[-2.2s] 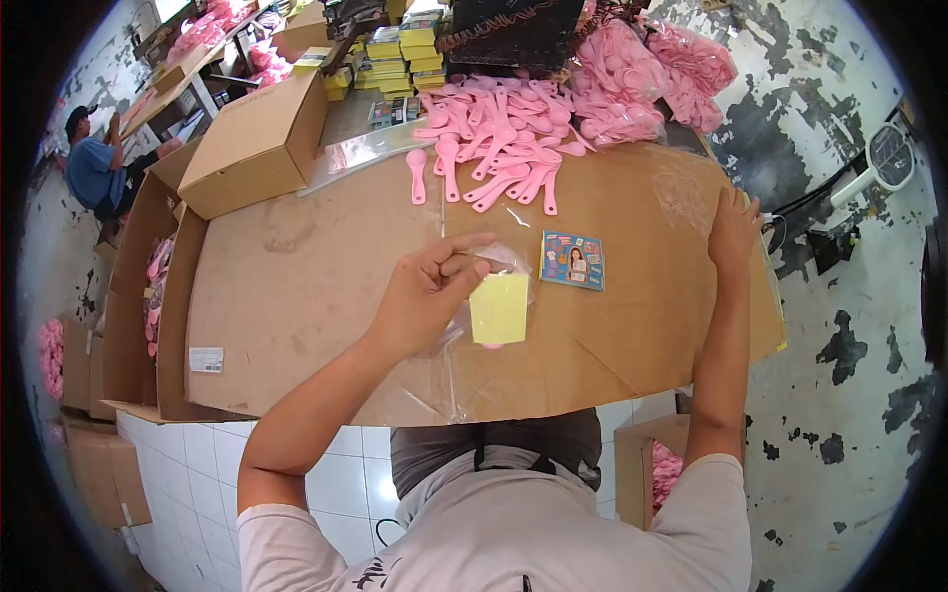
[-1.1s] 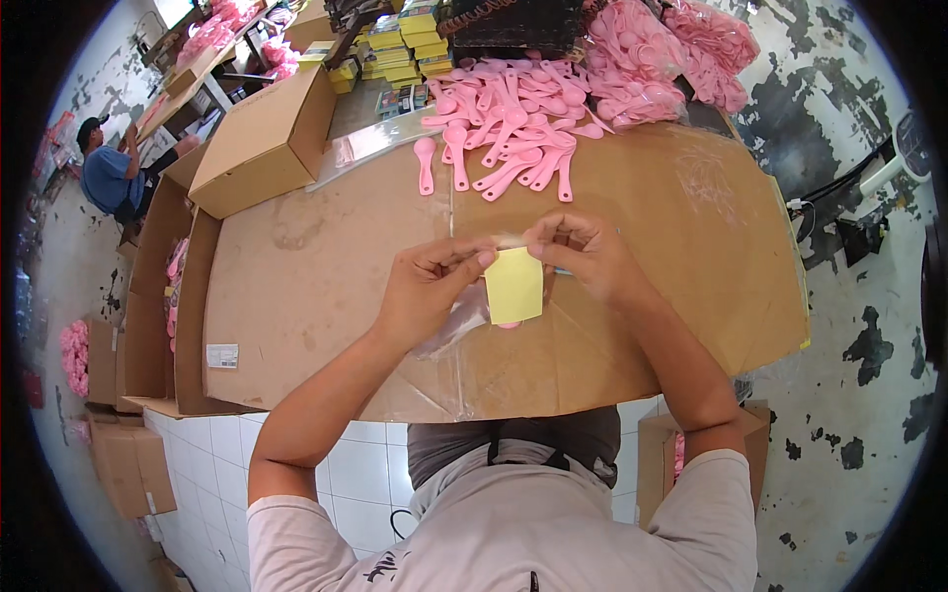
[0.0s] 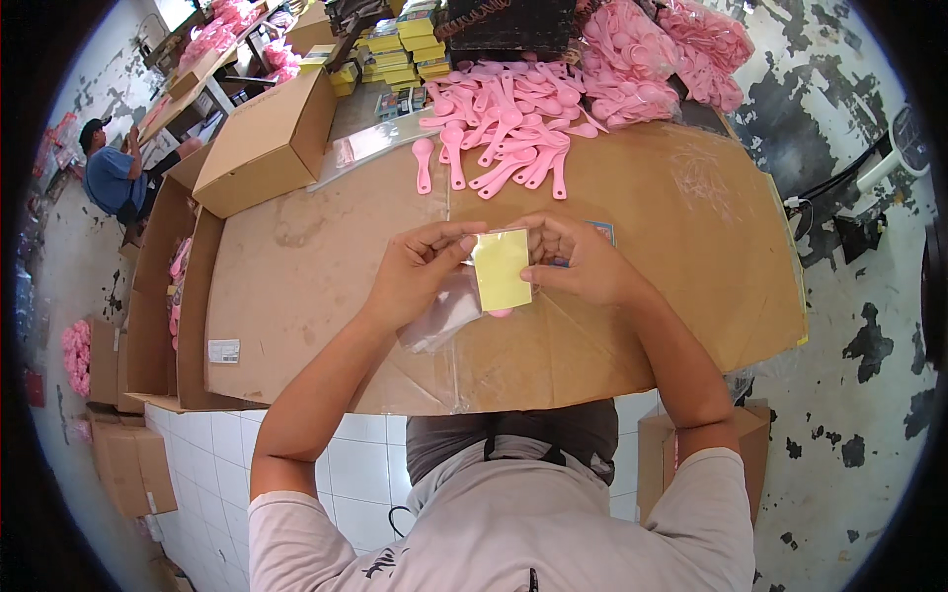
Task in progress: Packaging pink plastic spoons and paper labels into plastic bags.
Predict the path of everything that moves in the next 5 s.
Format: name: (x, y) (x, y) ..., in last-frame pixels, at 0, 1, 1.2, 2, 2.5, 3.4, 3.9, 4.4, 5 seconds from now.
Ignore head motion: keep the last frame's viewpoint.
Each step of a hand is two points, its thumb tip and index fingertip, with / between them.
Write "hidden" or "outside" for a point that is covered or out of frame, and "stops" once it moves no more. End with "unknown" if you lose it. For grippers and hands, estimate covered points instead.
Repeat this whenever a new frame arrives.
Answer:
clear plastic bag: hidden (470, 288) (472, 285) (472, 285) (475, 283) (458, 278) (466, 285) (489, 286) (485, 275)
blue paper label with yellow back: (600, 234) (579, 246) (579, 245) (552, 261) (558, 269) (537, 230) (523, 241) (510, 243) (465, 284)
left hand: (473, 244)/(486, 227) (471, 260)/(459, 235) (478, 262)/(465, 244) (469, 253)/(468, 238) (475, 253)/(474, 239) (454, 233)/(454, 200) (484, 250)/(475, 207) (502, 270)/(503, 224) (490, 255)/(491, 210)
right hand: (523, 270)/(508, 234) (594, 244)/(593, 220) (595, 241)/(594, 219) (568, 260)/(566, 251) (549, 282)/(544, 266) (550, 254)/(540, 231) (550, 243)/(539, 212) (537, 233)/(536, 212) (447, 194)/(430, 178)

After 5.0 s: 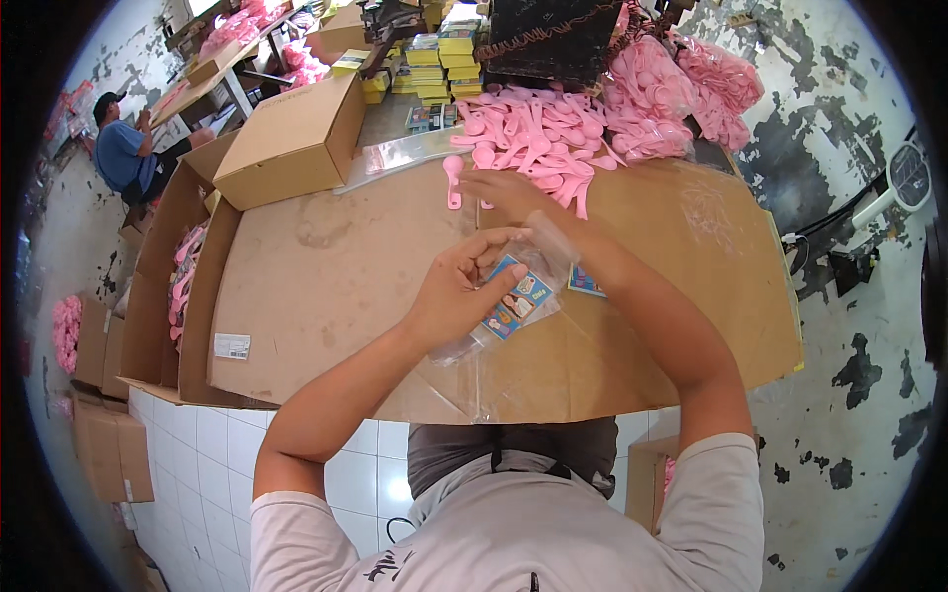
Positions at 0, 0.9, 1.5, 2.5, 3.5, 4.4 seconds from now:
clear plastic bag: (518, 292) (515, 306) (520, 307) (531, 303) (506, 314) (524, 293)
blue paper label with yellow back: (514, 297) (516, 308) (522, 305) (534, 310) (507, 317) (523, 294)
pink plastic spoon: (453, 179) (573, 242) (520, 311) hidden (490, 350) (528, 329)
left hand: (523, 273)/(524, 230) (528, 289)/(530, 255) (531, 285)/(537, 255) (535, 295)/(540, 240) (519, 283)/(516, 243) (515, 261)/(529, 248)
right hand: (477, 212)/(462, 194) (600, 216)/(593, 186) (570, 265)/(550, 243) (559, 257)/(550, 243) (578, 201)/(574, 192) (544, 263)/(533, 251)

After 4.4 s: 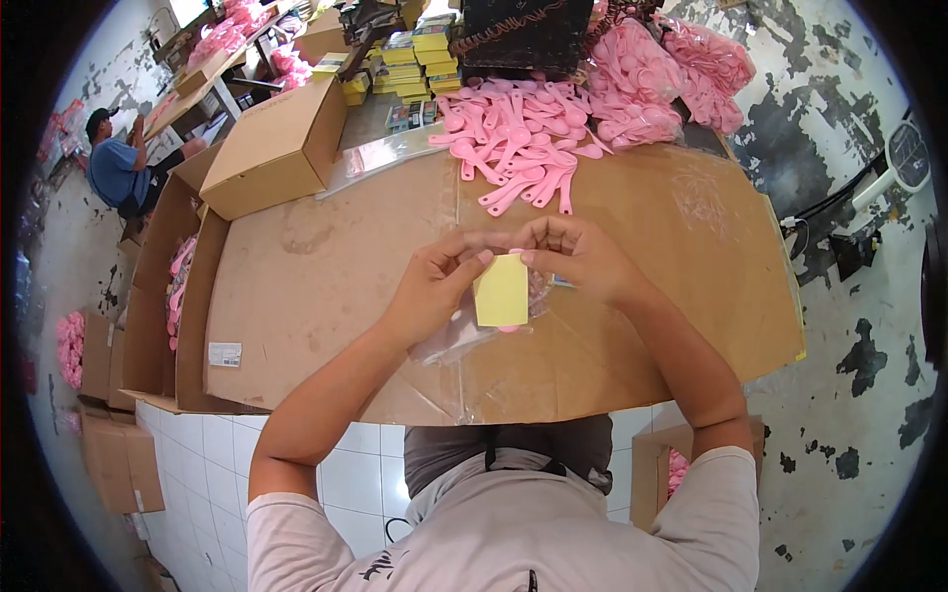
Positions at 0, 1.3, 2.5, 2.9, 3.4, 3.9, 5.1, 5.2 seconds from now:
clear plastic bag: (502, 290) (509, 297) (465, 279) (170, 218) hidden hidden hidden hidden
blue paper label with yellow back: (502, 290) (509, 297) (465, 276) (166, 224) hidden hidden hidden hidden
pink plastic spoon: (507, 327) (514, 336) (483, 324) (177, 200) hidden hidden hidden hidden
clear plastic bag: hidden hidden hidden (547, 393) (531, 401) (523, 385) (492, 306) (496, 302)
blue paper label with yellow back: (563, 281) (563, 281) (563, 281) (563, 281) (584, 261) (594, 256) (525, 254) (510, 262)
left hand: (492, 258)/(508, 243) (480, 272)/(491, 258) (452, 290)/(454, 266) (197, 258)/(209, 236) (506, 416)/(512, 387) (518, 381)/(532, 371) (503, 271)/(508, 269) (498, 266)/(504, 260)
right hand: (523, 257)/(512, 246) (541, 263)/(529, 260) (553, 262)/(538, 229) (565, 275)/(552, 254) (569, 265)/(560, 239) (588, 250)/(588, 224) (545, 251)/(538, 230) (534, 268)/(527, 244)

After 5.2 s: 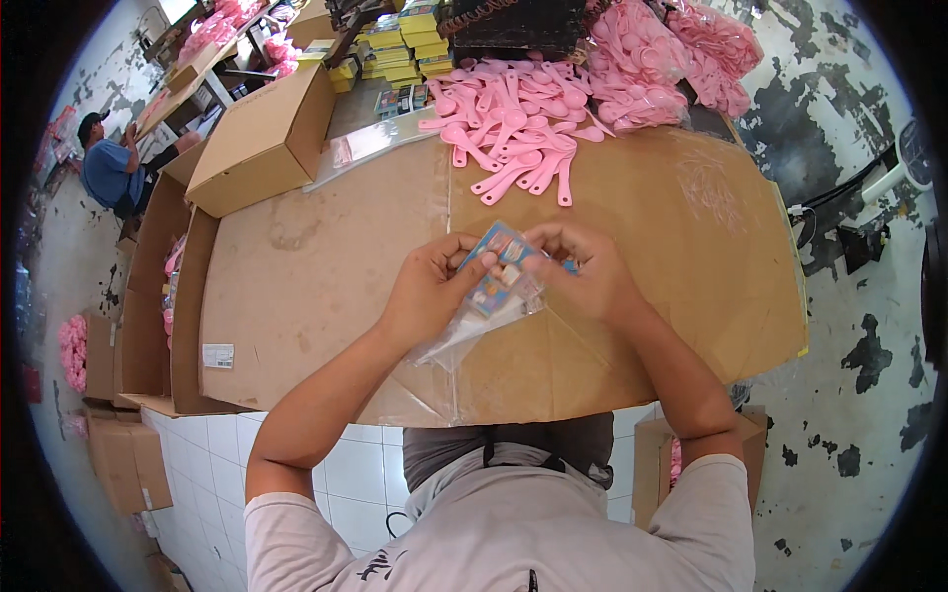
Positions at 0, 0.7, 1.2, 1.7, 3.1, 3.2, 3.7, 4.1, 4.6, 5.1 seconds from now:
clear plastic bag: (492, 296) (488, 289) (486, 284) (484, 299) (513, 294) (512, 295) (490, 314) (491, 316) (502, 307) (501, 288)
blue paper label with yellow back: (498, 268) (466, 300) (454, 296) (465, 305) (438, 352) (438, 352) (436, 353) (440, 356) (473, 339) (472, 318)
pink plastic spoon: hidden (584, 135) (541, 201) (533, 241) hidden hidden hidden hidden hidden (495, 337)
left hand: (493, 259)/(500, 253) (498, 263)/(500, 245) (487, 255)/(496, 249) (495, 266)/(503, 254) (488, 267)/(506, 243) (486, 265)/(503, 242) (491, 279)/(494, 231) (498, 288)/(503, 241) (491, 278)/(499, 250) (477, 248)/(491, 222)
right hand: (531, 261)/(524, 235) (573, 146)/(579, 134) (593, 184)/(583, 174) (579, 212)/(567, 206) (538, 237)/(534, 205) (545, 222)/(545, 190) (515, 263)/(512, 237) (526, 263)/(523, 244) (585, 199)/(589, 191) (734, 191)/(741, 158)

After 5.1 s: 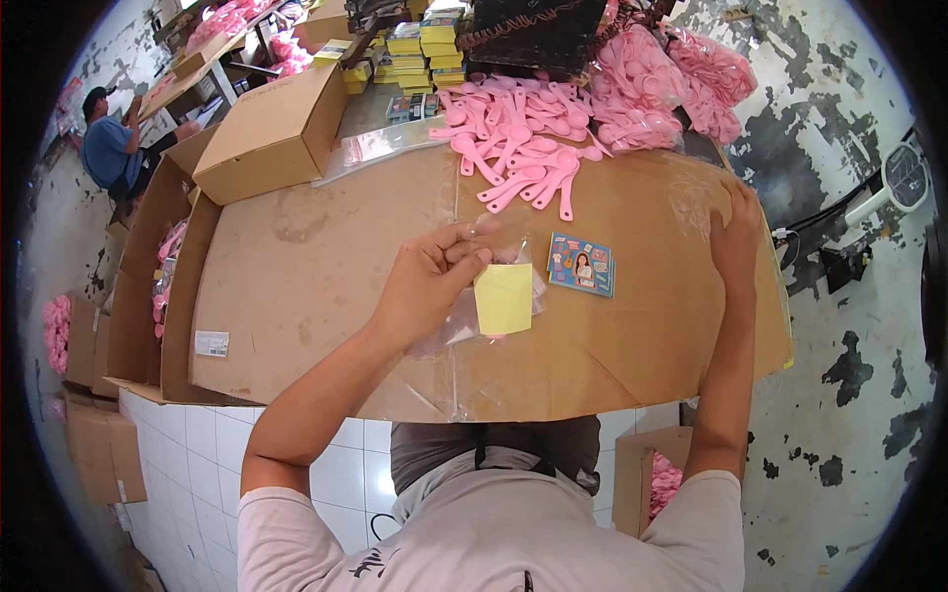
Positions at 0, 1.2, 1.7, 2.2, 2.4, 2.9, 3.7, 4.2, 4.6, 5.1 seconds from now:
clear plastic bag: (504, 290) (517, 293) (515, 299) (518, 295) (517, 296) (518, 293) (283, 201) hidden hidden hidden
blue paper label with yellow back: (504, 299) (515, 291) (514, 297) (518, 293) (516, 294) (516, 289) (280, 195) hidden hidden hidden
pink plastic spoon: (498, 336) (509, 334) (506, 341) (511, 334) (507, 335) (510, 332) (305, 231) hidden hidden hidden
clear plastic bag: hidden (452, 324) (452, 324) (452, 324) (452, 324) (452, 324) (452, 324) (488, 299) (478, 299) (463, 283)
blue paper label with yellow back: (581, 265) (581, 265) (581, 265) (581, 265) (581, 265) (581, 265) (581, 265) (588, 262) (549, 293) (520, 289)
left hand: (486, 250)/(499, 227) (490, 260)/(500, 250) (488, 261)/(501, 252) (484, 254)/(502, 254) (489, 260)/(502, 253) (485, 261)/(500, 248) (257, 235)/(263, 214) (477, 283)/(476, 256) (477, 279)/(477, 260) (450, 233)/(453, 219)
right hand: (722, 211)/(730, 180) (539, 259)/(528, 252) (541, 263)/(528, 258) (548, 261)/(534, 258) (543, 263)/(529, 257) (540, 262)/(529, 244) (581, 249)/(575, 222) (595, 256)/(596, 239) (556, 297)/(553, 286) (537, 304)/(524, 288)

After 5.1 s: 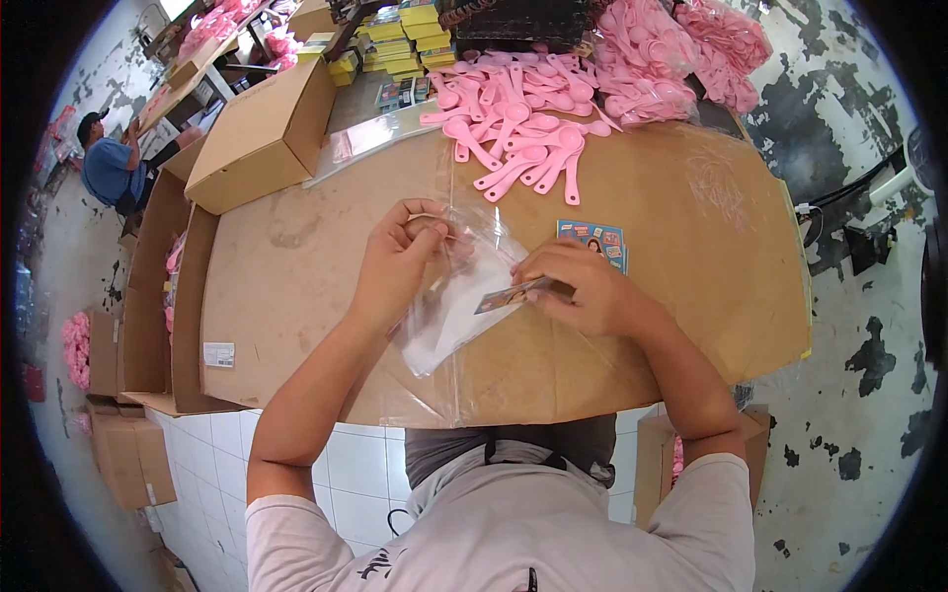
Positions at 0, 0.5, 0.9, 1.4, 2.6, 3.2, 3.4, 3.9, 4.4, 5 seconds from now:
clear plastic bag: (456, 284) (467, 299) (484, 302) (487, 299) (484, 297) (497, 311) (492, 313) (492, 323) (513, 309) (465, 244)
blue paper label with yellow back: (514, 293) (532, 244) (517, 272) (484, 301) (469, 307) (492, 317) (486, 323) (465, 351) (462, 390) (294, 468)
pink plastic spoon: (572, 178) (572, 178) (572, 178) (572, 178) (548, 206) (539, 234) (523, 250) (486, 333) (509, 312) (485, 223)
left hand: (443, 228)/(446, 211) (477, 249)/(471, 213) (501, 282)/(505, 236) (498, 281)/(503, 245) (495, 266)/(502, 241) (508, 286)/(518, 267) (504, 281)/(516, 264) (503, 290)/(526, 272) (501, 276)/(524, 273) (486, 270)/(455, 180)
right hand: (541, 299)/(527, 283) (561, 242)/(549, 210) (539, 257)/(534, 209) (550, 238)/(534, 229) (549, 196)/(541, 193) (549, 208)/(554, 166) (549, 218)/(550, 180) (552, 268)/(524, 258) (562, 243)/(550, 235) (541, 207)/(533, 195)

